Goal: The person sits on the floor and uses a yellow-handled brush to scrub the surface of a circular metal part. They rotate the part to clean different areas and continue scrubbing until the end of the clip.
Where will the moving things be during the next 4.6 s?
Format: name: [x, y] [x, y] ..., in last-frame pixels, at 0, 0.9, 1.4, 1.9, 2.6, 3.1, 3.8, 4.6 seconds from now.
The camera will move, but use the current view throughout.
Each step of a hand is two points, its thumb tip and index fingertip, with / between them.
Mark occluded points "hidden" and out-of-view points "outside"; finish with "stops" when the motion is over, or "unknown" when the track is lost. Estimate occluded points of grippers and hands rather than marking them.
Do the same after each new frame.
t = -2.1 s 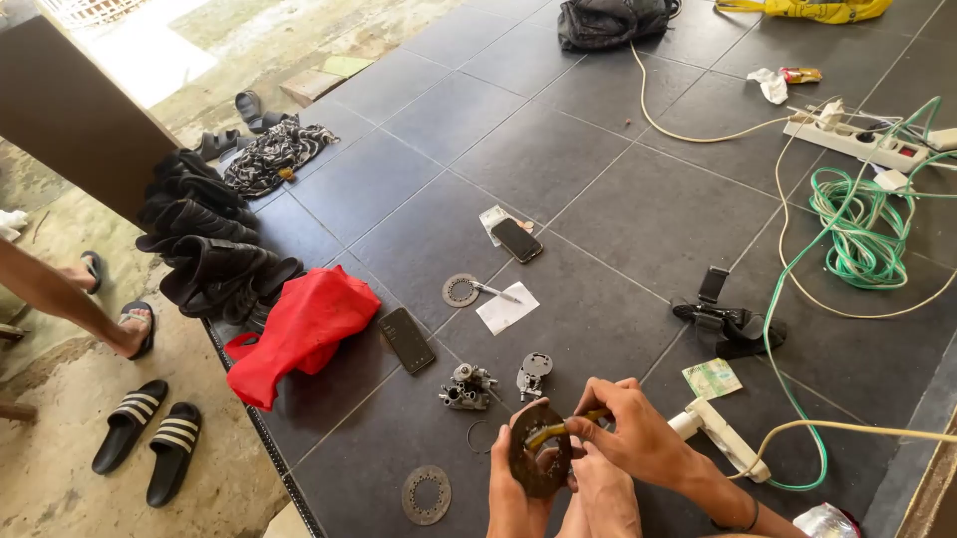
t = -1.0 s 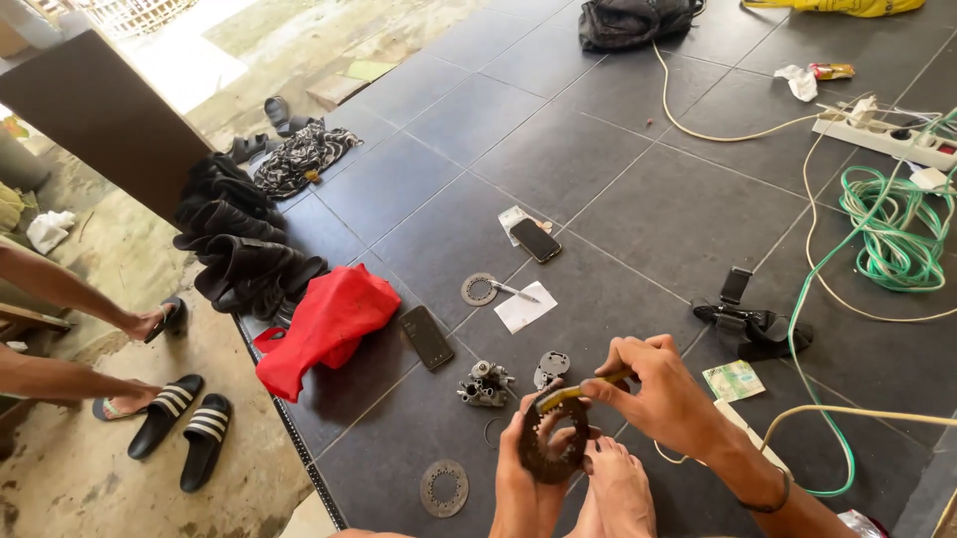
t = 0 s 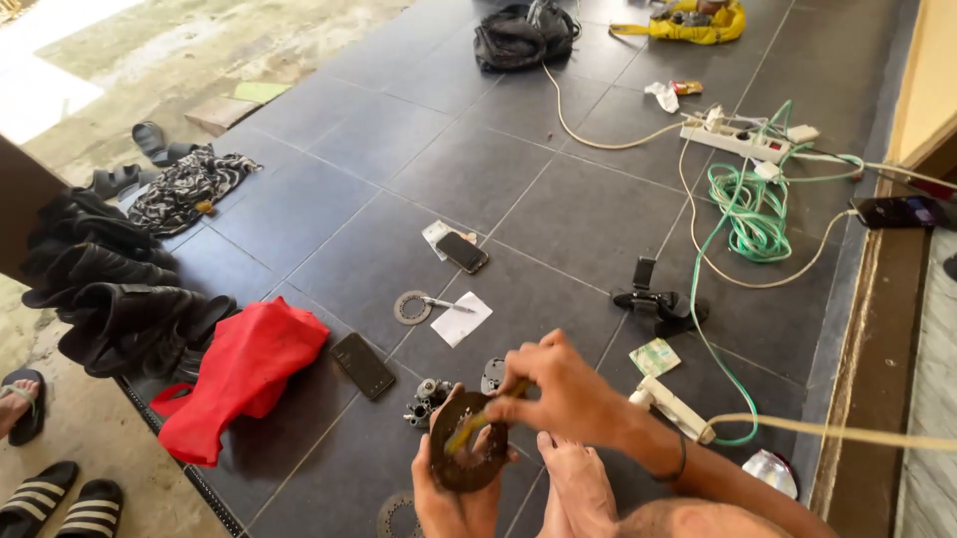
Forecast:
yellow-handled brush: [499, 405] [480, 386] [477, 395] [476, 390] [489, 395] [483, 411] [479, 399] [480, 420]
dark circular metal clutch plate: [468, 442] [470, 480] [460, 477] [470, 468] [499, 485] [500, 489] [502, 491] [499, 498]
left hand: [428, 434]/[458, 390] [424, 474]/[470, 424] [418, 470]/[448, 439] [429, 460]/[450, 436] [455, 463]/[510, 429] [460, 463]/[514, 441] [460, 464]/[520, 443] [457, 463]/[487, 457]
right hand: [485, 418]/[510, 398] [440, 409]/[487, 387] [446, 403]/[487, 391] [441, 397]/[488, 391] [464, 398]/[489, 401] [458, 420]/[485, 416] [447, 408]/[482, 406] [453, 444]/[477, 428]

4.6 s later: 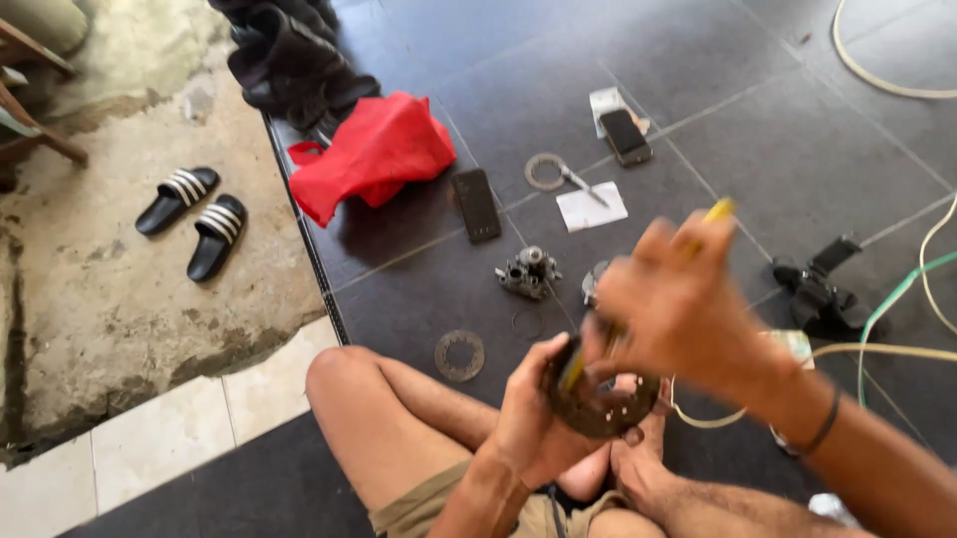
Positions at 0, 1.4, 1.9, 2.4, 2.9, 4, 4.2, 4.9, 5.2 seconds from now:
yellow-handled brush: [636, 306] [644, 284] [657, 274] [664, 274] [658, 271] [611, 312] [641, 283] [643, 277] [649, 276]
dark circular metal clutch plate: [601, 389] [583, 359] [578, 347] [582, 342] [578, 344] stops
left hand: [570, 335]/[609, 345] [541, 340]/[583, 316] [540, 319]/[573, 303] [541, 318]/[579, 316] [539, 322]/[577, 320] [530, 320]/[576, 294] [531, 319]/[575, 296] [529, 320]/[577, 295] [532, 320]/[578, 306]
right hand: [592, 316]/[627, 313] [598, 273]/[640, 295] [609, 259]/[646, 284] [618, 255]/[649, 273] [611, 254]/[646, 272] [582, 286]/[613, 302] [598, 266]/[632, 284] [596, 261]/[635, 280] [610, 259]/[639, 279]

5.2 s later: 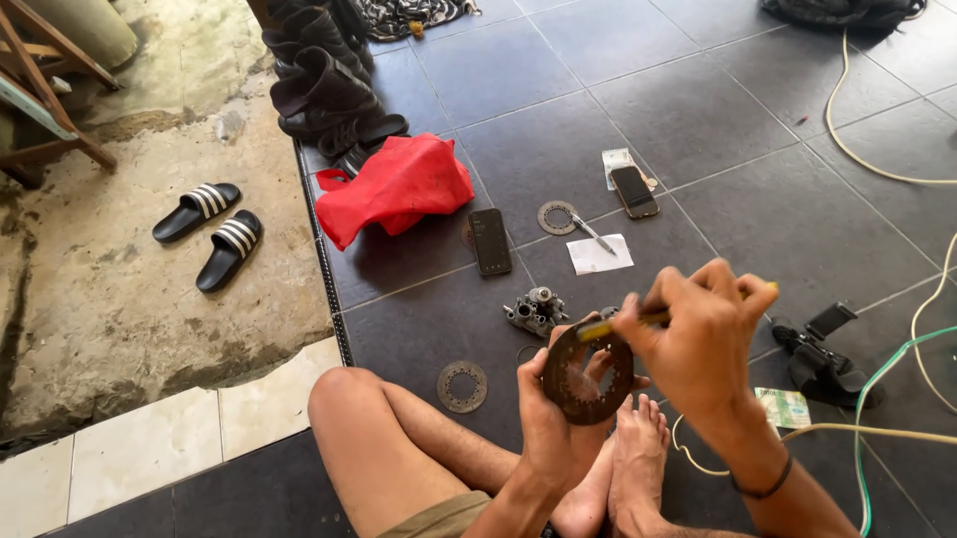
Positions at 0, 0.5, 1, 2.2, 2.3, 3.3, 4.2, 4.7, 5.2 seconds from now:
yellow-handled brush: [662, 315] [670, 315] [663, 322] [653, 322] [646, 334] [644, 335] [657, 317] [655, 311] [655, 321]
left hand: [549, 349]/[594, 338] [556, 349]/[598, 343] [548, 354]/[583, 333] [537, 353]/[577, 329] [539, 352]/[584, 326] [545, 349]/[594, 326] [544, 345]/[584, 326] [548, 342]/[581, 331] [554, 351]/[590, 351]
right hand: [627, 297]/[653, 318] [632, 296]/[661, 317] [638, 302]/[658, 321] [614, 311]/[642, 335] [616, 315]/[645, 342] [614, 315]/[642, 341] [617, 296]/[648, 320] [615, 292]/[643, 312] [615, 304]/[643, 323]

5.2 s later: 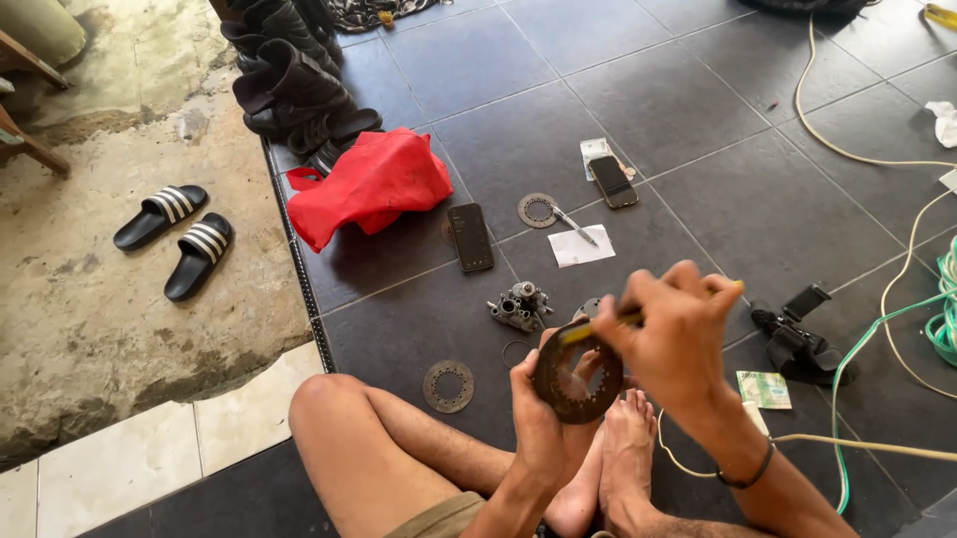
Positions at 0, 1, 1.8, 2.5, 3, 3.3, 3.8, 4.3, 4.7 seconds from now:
yellow-handled brush: [640, 315] [620, 317] [598, 341] [598, 336] [592, 343] [605, 332] [602, 321] [614, 323] [588, 338]
dark circular metal clutch plate: [579, 372] [552, 373] [552, 377] [558, 371] [555, 373] [558, 375] [557, 375] [557, 378] [548, 371]
left hand: [540, 350]/[576, 348] [504, 351]/[547, 323] [509, 345]/[547, 340] [519, 343]/[556, 331] [516, 348]/[557, 335] [514, 347]/[554, 331] [512, 347]/[553, 334] [510, 351]/[552, 338] [507, 346]/[545, 337]
right hand: [599, 300]/[628, 317] [587, 302]/[622, 319] [563, 330]/[595, 345] [573, 318]/[601, 336] [561, 327]/[593, 344] [573, 316]/[602, 334] [572, 305]/[602, 323] [581, 307]/[612, 325] [557, 323]/[586, 340]

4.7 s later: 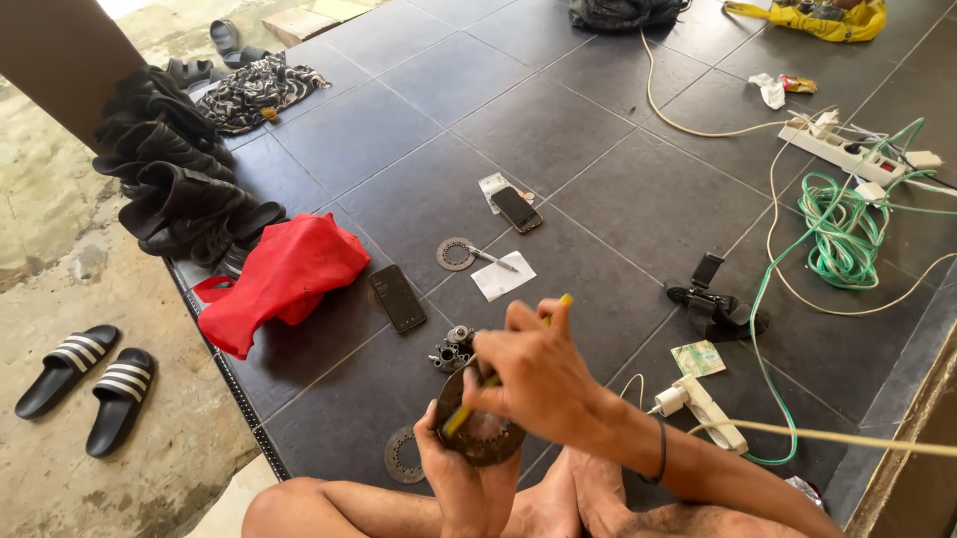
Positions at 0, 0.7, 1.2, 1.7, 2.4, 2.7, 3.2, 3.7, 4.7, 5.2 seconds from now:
yellow-handled brush: [498, 375] [499, 374] [502, 365] [507, 361] [505, 368] [515, 346] [510, 350] [509, 359] [493, 375] [486, 378]
right hand: [467, 370]/[496, 378] [467, 370]/[496, 377] [470, 365]/[496, 375] [474, 360]/[504, 369] [475, 359]/[505, 369] [484, 339]/[516, 350] [477, 344]/[506, 355] [470, 357]/[504, 365] [464, 367]/[493, 382] [456, 375]/[487, 381]

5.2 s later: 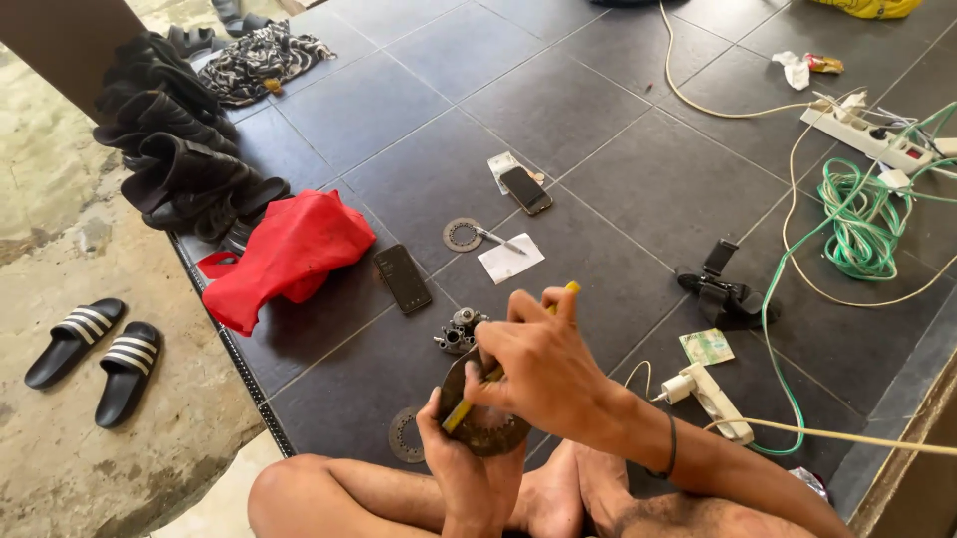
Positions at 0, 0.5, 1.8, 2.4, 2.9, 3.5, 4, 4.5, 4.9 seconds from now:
yellow-handled brush: [499, 368] [503, 364] [378, 326] [422, 325] [434, 325] [444, 317] [484, 284] [492, 283] [505, 292]
dark circular metal clutch plate: [483, 407] [486, 408] [380, 371] [399, 377] [407, 377] [412, 366] [447, 315] [453, 325] [453, 346]
left hand: [438, 392]/[480, 363] [440, 393]/[480, 364] [318, 361]/[377, 320] [366, 366]/[386, 319] [375, 366]/[396, 317] [390, 357]/[408, 303] [432, 306]/[444, 266] [417, 307]/[466, 275] [416, 337]/[461, 302]
right hand: [468, 363]/[500, 370] [472, 362]/[502, 368] [338, 335]/[380, 328] unknown

